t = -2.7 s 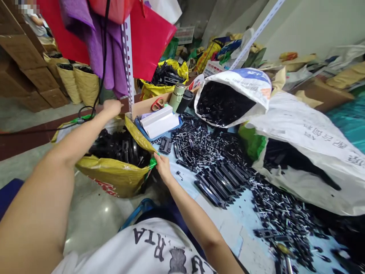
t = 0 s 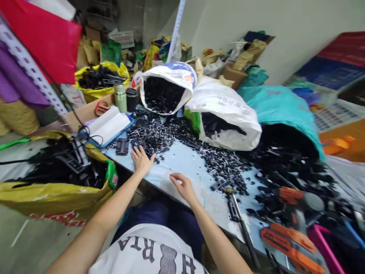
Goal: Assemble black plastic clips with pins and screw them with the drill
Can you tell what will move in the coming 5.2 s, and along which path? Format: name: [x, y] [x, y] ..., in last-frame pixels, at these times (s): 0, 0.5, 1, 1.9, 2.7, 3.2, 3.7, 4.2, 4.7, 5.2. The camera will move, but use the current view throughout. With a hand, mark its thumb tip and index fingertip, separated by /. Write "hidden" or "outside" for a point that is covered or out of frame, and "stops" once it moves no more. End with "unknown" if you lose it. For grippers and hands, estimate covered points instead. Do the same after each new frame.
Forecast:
long black plastic clip: hidden hidden hidden hidden [202, 183] [188, 183] [201, 182] [194, 184] [185, 187] [185, 185]
left hand: [155, 154]/[142, 146] [166, 149]/[159, 140] [154, 164]/[154, 153] [172, 167]/[170, 154] [163, 142]/[160, 137] [188, 182]/[190, 179] [200, 185]/[202, 177] [193, 183]/[197, 175] [185, 185]/[190, 182] [205, 183]/[204, 180]
right hand: [171, 177]/[169, 177] [191, 148]/[190, 147] [169, 116]/[176, 112] [179, 142]/[180, 134] [203, 185]/[202, 178] [195, 195]/[193, 184] [205, 191]/[203, 178] [202, 189]/[201, 178] [266, 199]/[263, 200] [207, 204]/[202, 194]

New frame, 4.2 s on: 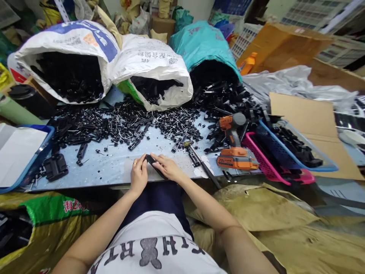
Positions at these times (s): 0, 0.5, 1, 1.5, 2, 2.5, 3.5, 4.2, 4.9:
long black plastic clip: [151, 160] [148, 166] [141, 167] [144, 166] stops
flat black plastic lever: hidden hidden [163, 170] [165, 173] [165, 168] [148, 175] stops
left hand: [145, 162]/[146, 152] [143, 166]/[148, 160] [152, 157]/[152, 154] [158, 174]/[157, 162] [159, 174]/[155, 163] [106, 153]/[105, 149] [128, 165]/[129, 162] [130, 171]/[129, 162] [131, 169]/[132, 165]
right hand: [156, 161]/[153, 151] [208, 137]/[207, 138] [162, 174]/[159, 165] [165, 176]/[167, 172] [163, 170]/[164, 162] [150, 144]/[149, 143] [160, 167]/[156, 165] [161, 169]/[158, 168] [161, 162]/[161, 160]

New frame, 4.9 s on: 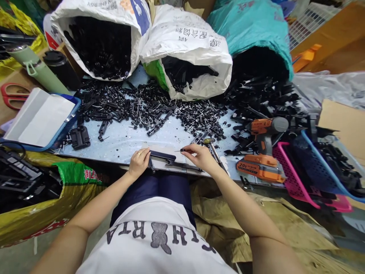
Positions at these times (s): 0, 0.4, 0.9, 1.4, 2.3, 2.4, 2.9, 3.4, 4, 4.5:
small hammer: [217, 158] [217, 158] [217, 158] [220, 156] [176, 161] [200, 151] [228, 161] stops
long black plastic clip: [162, 156] [163, 156] [164, 157] [166, 154] [166, 153] [165, 152] [173, 155] [176, 156] [189, 188] [166, 126]
left hand: [150, 154]/[151, 150] [149, 154]/[151, 150] [171, 167]/[172, 153] [175, 172]/[174, 152] [174, 172]/[173, 153] [170, 169]/[171, 154] [169, 164]/[172, 151] [174, 164]/[171, 155] [179, 194]/[190, 173] [171, 135]/[170, 122]
right hand: [182, 153]/[182, 152] [178, 157]/[178, 159] [179, 160]/[178, 157] [217, 157]/[221, 164] [181, 164]/[184, 172] [202, 158]/[202, 166] [177, 163]/[175, 152] [181, 162]/[181, 153] [189, 163]/[181, 152] [178, 85]/[177, 86]

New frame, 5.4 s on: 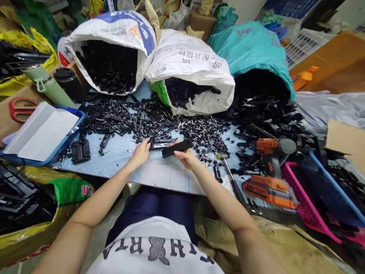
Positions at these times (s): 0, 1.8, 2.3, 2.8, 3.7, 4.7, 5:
long black plastic clip: [177, 148] [188, 171] [188, 171] [188, 171] [176, 169] [170, 172] [163, 173]
left hand: [149, 143]/[149, 137] [160, 173]/[161, 167] [161, 173]/[161, 168] unknown

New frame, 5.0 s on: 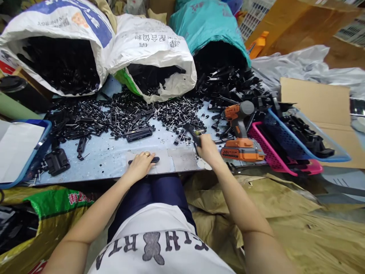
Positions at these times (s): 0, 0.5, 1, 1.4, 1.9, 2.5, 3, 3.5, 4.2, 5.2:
long black plastic clip: [146, 161] [144, 165] [144, 163] [144, 164] [151, 159] [151, 159] [149, 160] [149, 161] [173, 196] [141, 141]
flat black plastic lever: [193, 134] [163, 168] [162, 164] [163, 167] [168, 163] [172, 162] [172, 162] [172, 162] hidden hidden
left hand: [152, 163]/[154, 156] [162, 174]/[157, 158] [158, 168]/[155, 159] [161, 175]/[156, 161] [167, 134]/[170, 131] [134, 150]/[137, 150] [134, 158]/[137, 161] [140, 162]/[143, 158] [154, 189]/[163, 181] [91, 113]/[87, 112]
right hand: [199, 145]/[200, 141] [167, 171]/[171, 167] [165, 165]/[167, 161] [167, 168]/[168, 162] [171, 164]/[173, 159] [189, 118]/[189, 116] [167, 154]/[166, 154] [162, 162]/[161, 160] [152, 174]/[150, 173] [146, 93]/[148, 90]

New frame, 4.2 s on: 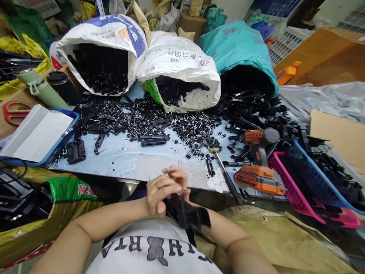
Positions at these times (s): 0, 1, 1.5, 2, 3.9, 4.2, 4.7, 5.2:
long black plastic clip: [184, 211] [155, 146] stops
long black plastic clip: hidden hidden [171, 143] [170, 157] [171, 164] [171, 164] [160, 166] [157, 168]
flat black plastic lever: hidden hidden hidden hidden hidden [221, 118] [183, 167] [174, 176]
left hand: [166, 199]/[174, 193] [115, 112]/[111, 110] [110, 125]/[108, 123] unknown
right hand: [163, 182]/[159, 181] [167, 102]/[169, 99] [183, 147]/[182, 141] [170, 163]/[167, 153] [221, 109]/[225, 107] [218, 134]/[221, 129] [191, 171]/[194, 167] [179, 180]/[181, 176]

